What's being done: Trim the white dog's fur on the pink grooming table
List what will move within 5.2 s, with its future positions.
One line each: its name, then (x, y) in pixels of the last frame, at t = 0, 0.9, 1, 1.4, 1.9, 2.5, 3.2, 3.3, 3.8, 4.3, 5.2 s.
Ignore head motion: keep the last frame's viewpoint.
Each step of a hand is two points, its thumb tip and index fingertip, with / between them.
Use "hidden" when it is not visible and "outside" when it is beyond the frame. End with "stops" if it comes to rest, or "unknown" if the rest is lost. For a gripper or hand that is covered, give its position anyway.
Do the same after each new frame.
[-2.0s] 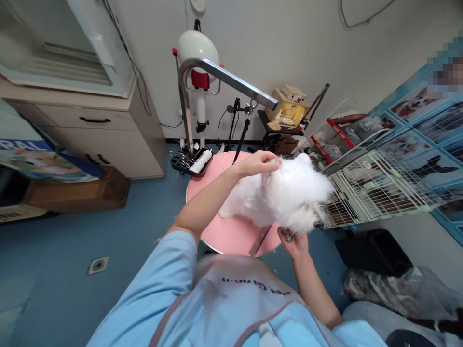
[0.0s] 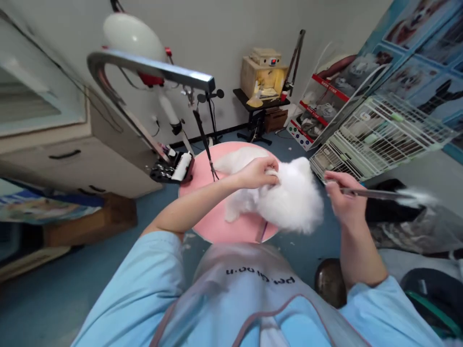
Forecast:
silver grooming scissors: hidden (257, 195) (252, 195) (248, 207) (243, 212) (239, 201) (238, 226) (237, 224) (234, 222) (231, 220) (227, 215)
fluffy white dog: (269, 190) (233, 204) (230, 203) (228, 204) (225, 203) (222, 199) (217, 197) (210, 198) stops
left hand: (277, 182)/(275, 174) (222, 213)/(220, 211) (227, 219)/(224, 214) (224, 227)/(228, 222) (227, 234)/(228, 227) (227, 231)/(232, 226) (223, 228)/(231, 230) (217, 229)/(224, 231) (221, 229)/(228, 229) (221, 228)/(227, 228) (222, 227)/(229, 225)

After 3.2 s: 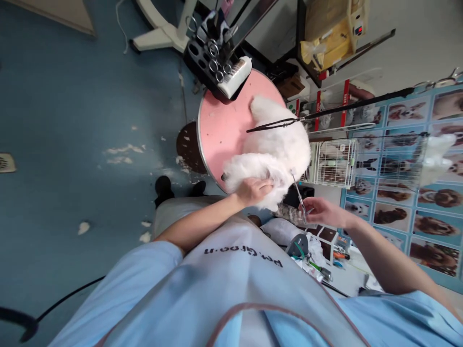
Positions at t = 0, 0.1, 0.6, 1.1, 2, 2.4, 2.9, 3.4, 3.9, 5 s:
silver grooming scissors: (300, 197) (299, 195) (300, 193) (300, 191) (304, 187) (303, 185) (301, 186) (302, 182) stops

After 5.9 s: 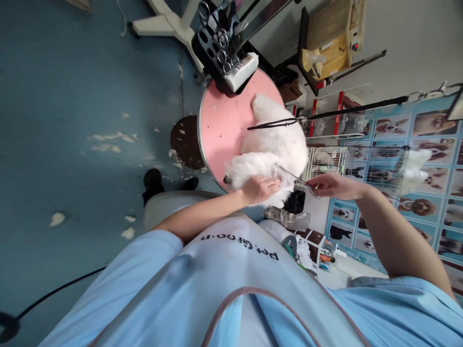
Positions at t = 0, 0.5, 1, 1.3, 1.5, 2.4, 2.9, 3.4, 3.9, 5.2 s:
silver grooming scissors: (300, 180) (298, 179) (288, 201) (284, 198) (286, 198) (284, 198) (289, 202) (297, 196) (304, 184) (279, 200)
fluffy white dog: (271, 151) (271, 152) (273, 151) (273, 151) (273, 152) (274, 151) (273, 152) (273, 152) (272, 153) (281, 151)
left hand: (275, 186)/(278, 187) (274, 185)/(277, 186) (275, 182)/(278, 184) (275, 184)/(277, 186) (275, 185)/(277, 186) (275, 185)/(277, 187) (274, 185)/(279, 188) (274, 186)/(279, 189) (277, 188)/(280, 190) (276, 213)/(269, 204)
right hand: (313, 196)/(304, 193) (311, 195)/(303, 192) (278, 221)/(277, 214) (274, 214)/(274, 208) (276, 212)/(273, 207) (274, 215)/(273, 209) (281, 223)/(278, 213) (302, 218)/(295, 210) (315, 204)/(309, 201) (291, 216)/(293, 200)

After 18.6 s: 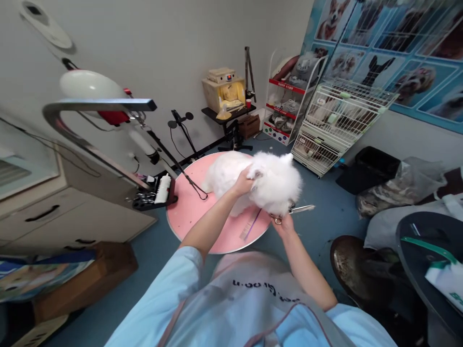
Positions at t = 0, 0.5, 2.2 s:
silver grooming scissors: (293, 212) (308, 232) (281, 200)
left hand: (264, 179)/(262, 174) (274, 196)/(272, 192) (278, 198)/(273, 197)
right hand: (278, 204)/(278, 203) (292, 222)/(293, 226) (282, 198)/(279, 199)

